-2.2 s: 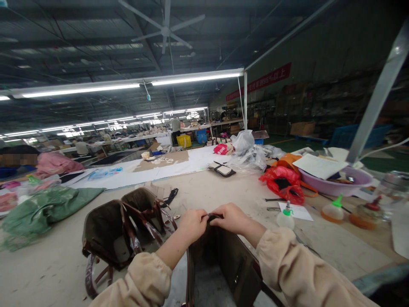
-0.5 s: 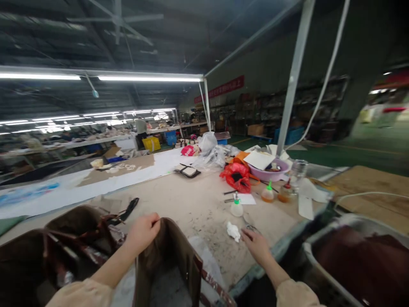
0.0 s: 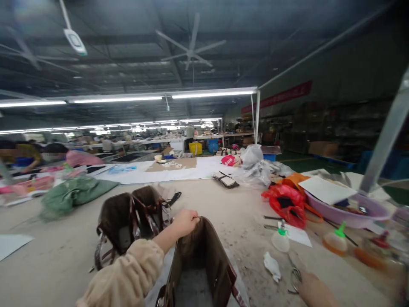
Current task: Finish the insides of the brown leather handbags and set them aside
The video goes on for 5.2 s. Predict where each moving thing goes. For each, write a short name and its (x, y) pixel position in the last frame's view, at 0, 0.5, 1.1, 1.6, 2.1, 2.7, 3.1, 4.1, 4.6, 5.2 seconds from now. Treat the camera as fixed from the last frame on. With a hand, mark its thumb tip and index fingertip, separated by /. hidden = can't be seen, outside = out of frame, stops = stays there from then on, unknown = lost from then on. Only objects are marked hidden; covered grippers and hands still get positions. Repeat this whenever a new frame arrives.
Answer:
brown leather handbag: (199, 266) (202, 266) (204, 261) (200, 258) (204, 256) stops
metal scissors: (295, 274) (282, 265) (217, 219) (208, 218) (209, 218) (209, 218) (209, 218) (222, 216) (215, 222) (211, 218)
left hand: (198, 219)/(196, 223) (200, 223)/(201, 224) (202, 223)/(204, 224) (201, 222)/(202, 222) (202, 222)/(204, 220) stops
right hand: (300, 282)/(295, 281) (283, 265)/(277, 255) (222, 226)/(214, 217) (214, 222)/(207, 216) (215, 221)/(208, 217) (215, 221)/(208, 216) (215, 222)/(209, 217) (221, 220)/(219, 212) (218, 230)/(216, 222) (217, 223)/(214, 220)

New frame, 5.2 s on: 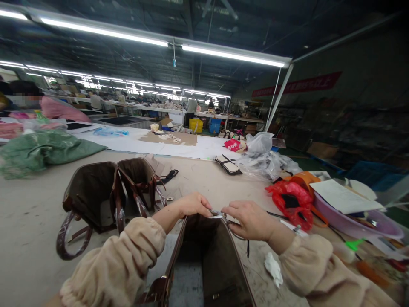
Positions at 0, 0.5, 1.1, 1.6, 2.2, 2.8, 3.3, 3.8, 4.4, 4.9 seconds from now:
brown leather handbag: (206, 263) (207, 262) (207, 261) (203, 261) (214, 264) outside outside outside outside outside
metal scissors: (224, 217) (225, 218) (224, 218) (248, 222) (263, 280) hidden hidden hidden hidden hidden
left hand: (212, 217)/(213, 214) (212, 219)/(214, 214) (212, 218)/(214, 214) (210, 218)/(210, 214) (218, 219)/(216, 220) (217, 247)/(211, 252) (242, 262)/(238, 259) (240, 265)/(235, 264) stops
right hand: (230, 224)/(225, 218) (230, 223)/(226, 218) (229, 223)/(227, 218) (244, 222)/(244, 218) (258, 251)/(258, 246) outside/(267, 274) (259, 295)/(262, 261) (252, 265)/(246, 257) (245, 260)/(242, 258) (245, 262)/(241, 257)

